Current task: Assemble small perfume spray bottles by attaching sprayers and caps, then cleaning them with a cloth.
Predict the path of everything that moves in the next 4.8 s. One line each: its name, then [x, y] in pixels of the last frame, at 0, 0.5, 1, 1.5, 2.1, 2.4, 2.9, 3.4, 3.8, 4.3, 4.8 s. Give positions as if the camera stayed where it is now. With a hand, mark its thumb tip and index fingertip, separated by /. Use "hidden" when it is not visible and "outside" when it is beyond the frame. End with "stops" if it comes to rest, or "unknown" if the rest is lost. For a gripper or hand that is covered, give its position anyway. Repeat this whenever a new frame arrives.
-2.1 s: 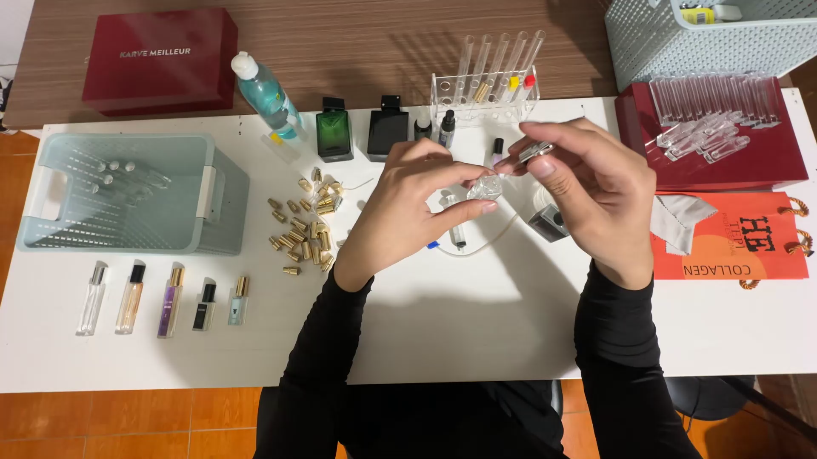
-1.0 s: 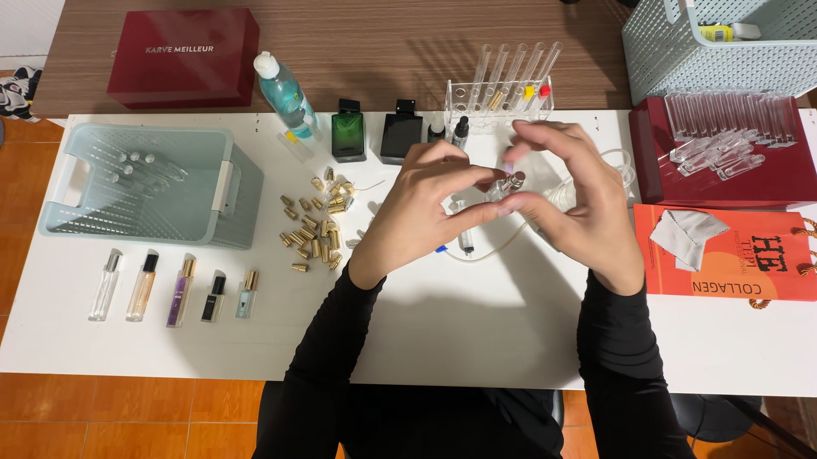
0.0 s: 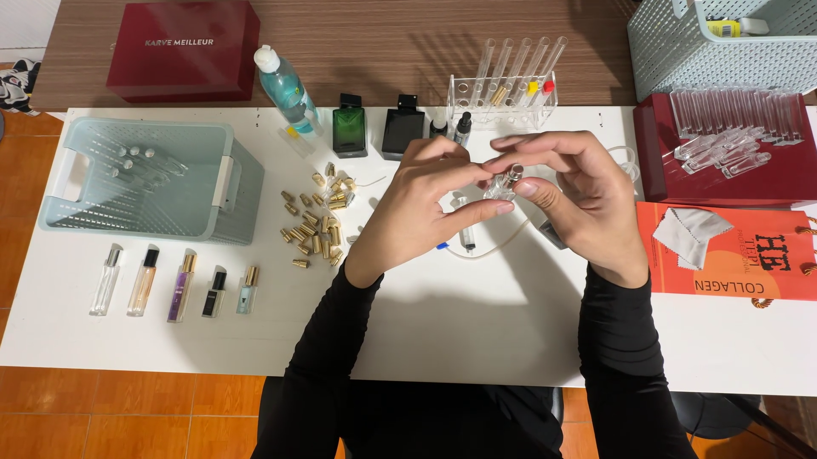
small clear glass perfume bottle: [498, 187] [494, 193] [484, 200] [484, 204] [475, 207] [468, 197] [486, 196] [498, 186] [498, 187] [546, 204] [534, 206]
silver sprayer pump: [513, 172] [515, 178] [503, 186] [503, 194] [493, 199] [489, 192] [505, 192] [516, 179] [509, 174] [557, 192] [548, 190]
left hand: [503, 214]/[493, 179] [502, 217]/[494, 183] [490, 224]/[481, 190] [491, 228]/[479, 197] [479, 231]/[476, 199] [468, 223]/[458, 189] [486, 218]/[479, 185] [503, 210]/[492, 176] [501, 210]/[486, 180] [401, 185]/[407, 212] [309, 183]/[349, 232]
right hand: [518, 186]/[524, 147] [509, 193]/[543, 154] [500, 198]/[495, 179] [497, 208]/[496, 186] [488, 213]/[493, 188] [484, 203]/[482, 176] [499, 204]/[502, 178] [515, 194]/[519, 167] [509, 192]/[494, 168] [576, 191]/[535, 192] [569, 192]/[534, 200]

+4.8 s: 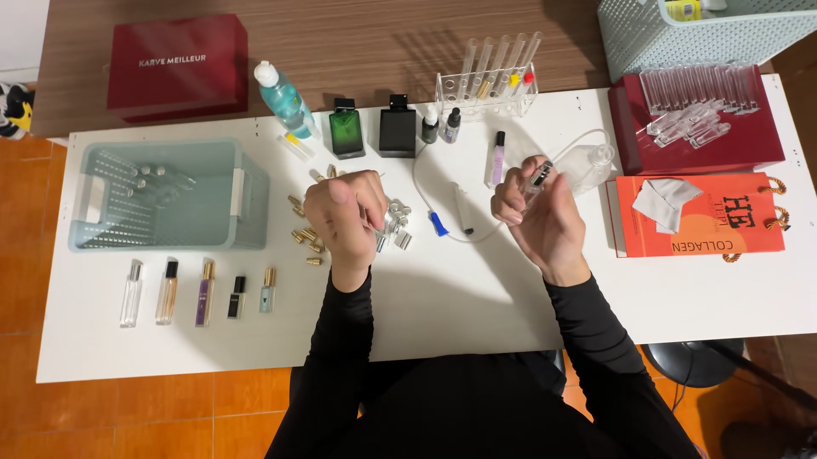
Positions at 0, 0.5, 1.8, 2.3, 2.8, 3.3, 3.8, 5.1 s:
small clear glass perfume bottle: [531, 187] [540, 180] [581, 210] [551, 188] hidden hidden hidden hidden
silver sprayer pump: [543, 172] [552, 166] [608, 208] [554, 179] hidden hidden hidden hidden
left hand: [337, 185]/[368, 225] [316, 176]/[352, 218] [297, 138]/[343, 194] [448, 114]/[404, 129] [488, 107]/[435, 115] [498, 101]/[442, 129] [436, 81]/[492, 42] [484, 91]/[446, 104]
right hand: [561, 173]/[530, 182] [566, 167]/[536, 170] [594, 229]/[560, 216] [565, 162]/[549, 128] [563, 174]/[578, 145] [536, 199]/[558, 176] [568, 177]/[588, 157] [532, 205]/[561, 195]

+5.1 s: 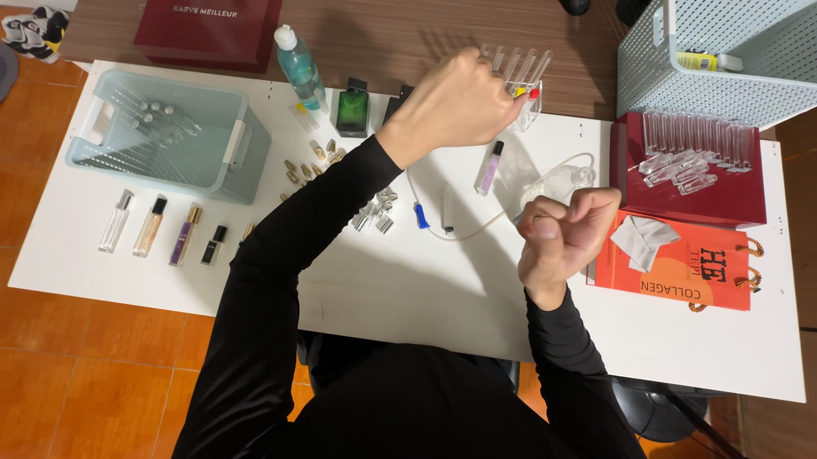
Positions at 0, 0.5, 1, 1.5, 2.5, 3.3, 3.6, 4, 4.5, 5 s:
small clear glass perfume bottle: hidden hidden hidden hidden [323, 141] [325, 144] [390, 184] [451, 219] stops
silver sprayer pump: hidden hidden hidden hidden [315, 131] [319, 131] [400, 169] [460, 205] hidden hidden
silver bottle cap: hidden hidden hidden hidden hidden hidden [458, 197] [479, 194] [459, 199] [462, 206]
left hand: [520, 101]/[480, 107] [532, 93]/[485, 104] [481, 61]/[446, 126] [424, 61]/[415, 126] [329, 150]/[329, 132] [329, 150]/[330, 134] [394, 182]/[397, 164] [453, 225]/[459, 212] [447, 223]/[458, 215] [455, 226]/[462, 221]
right hand: [547, 217]/[577, 214] [538, 221]/[566, 213] [584, 206]/[607, 200] [531, 217]/[554, 208] [420, 204]/[419, 197] [348, 223]/[356, 204] [445, 207]/[452, 187] [477, 203]/[488, 187] [447, 231]/[462, 187] [445, 237]/[464, 191]

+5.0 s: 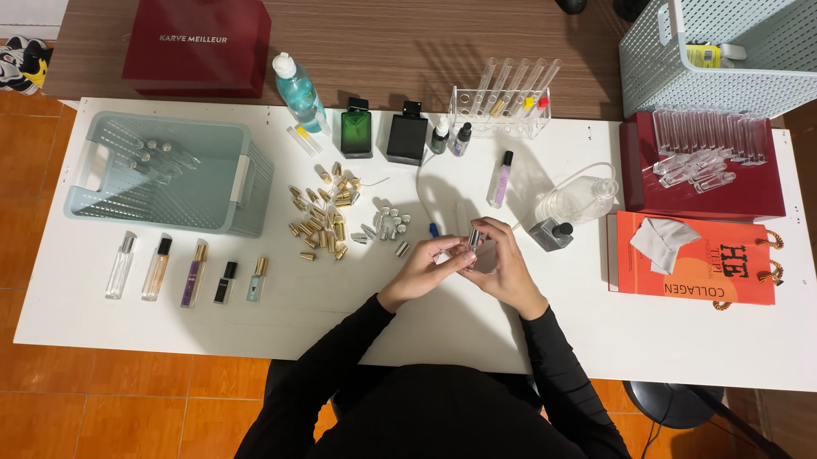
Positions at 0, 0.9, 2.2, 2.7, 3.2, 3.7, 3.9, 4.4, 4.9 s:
small clear glass perfume bottle: [468, 255] [467, 251] [465, 237] [477, 265] [468, 248] [457, 228] [452, 229] [454, 232] [458, 218]
silver bottle cap: [475, 237] [471, 234] [466, 217] [482, 248] [485, 238] [450, 204] [445, 204] [450, 207] [455, 190]
light grey cleaning cloth: [663, 244] [663, 244] [663, 244] [663, 244] [663, 244] [663, 244] [673, 240] [652, 258] [494, 216]
left hand: [470, 258]/[475, 251] [472, 262]/[474, 244] [472, 262]/[465, 206] [462, 262]/[481, 231] [488, 285]/[474, 227] [473, 257]/[448, 190] [470, 256]/[443, 188] [469, 263]/[448, 193] [465, 248]/[454, 170]
right hand: [459, 269]/[478, 224] [457, 265]/[476, 222] [482, 244]/[491, 209] [386, 261]/[379, 246] [399, 247]/[394, 230] [649, 275]/[661, 270] [667, 262]/[695, 252] [677, 269]/[673, 275] [529, 195]/[521, 195]

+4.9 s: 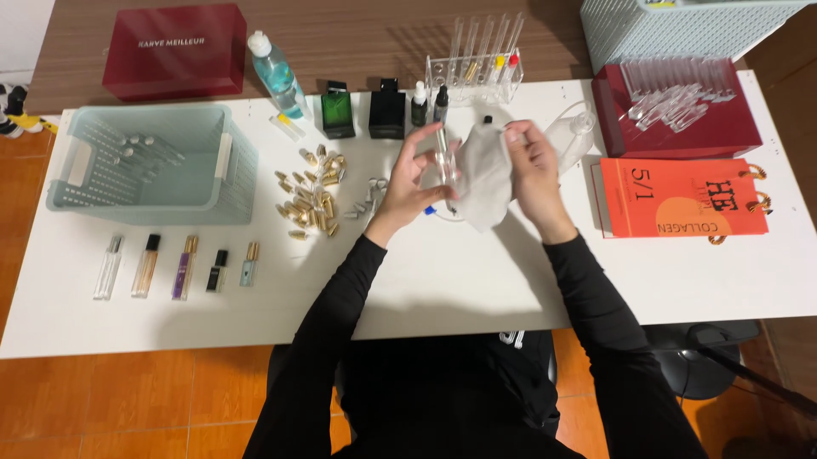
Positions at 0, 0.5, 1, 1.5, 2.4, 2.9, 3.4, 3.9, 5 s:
small clear glass perfume bottle: [448, 167] [437, 171] [435, 175] [435, 176] [448, 194] [446, 192] hidden hidden hidden
silver bottle cap: [442, 140] [431, 148] [427, 153] [428, 155] [445, 176] [447, 172] [447, 173] [443, 172] [449, 174]
light grey cleaning cloth: [485, 175] [475, 186] [482, 175] [457, 183] [456, 203] [453, 205] [453, 207] [452, 211] [454, 204]
left hand: [458, 192]/[439, 125] [455, 198]/[430, 134] [454, 200]/[425, 138] [450, 204]/[423, 142] [450, 216]/[447, 165] [445, 203]/[445, 158] [448, 202]/[445, 160] [445, 200]/[440, 158] [449, 203]/[448, 164]
right hand: [511, 133]/[504, 135] [470, 171]/[464, 168] [486, 163]/[481, 148] [478, 202]/[469, 167] [452, 209]/[444, 182] [460, 214]/[445, 183] [463, 215]/[448, 180] [455, 209]/[446, 182] [460, 202]/[449, 189]

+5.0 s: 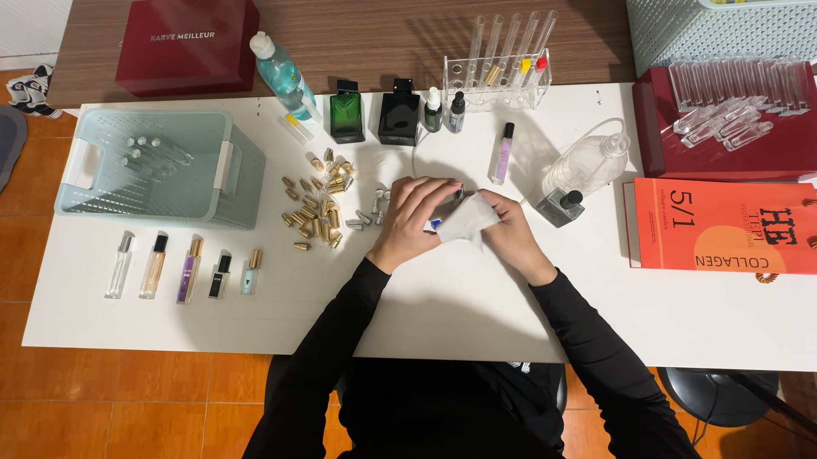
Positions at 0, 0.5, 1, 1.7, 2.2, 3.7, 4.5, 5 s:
right hand: [472, 219]/[461, 205] [462, 226]/[476, 172] [470, 211]/[467, 210] [466, 218]/[457, 204] stops

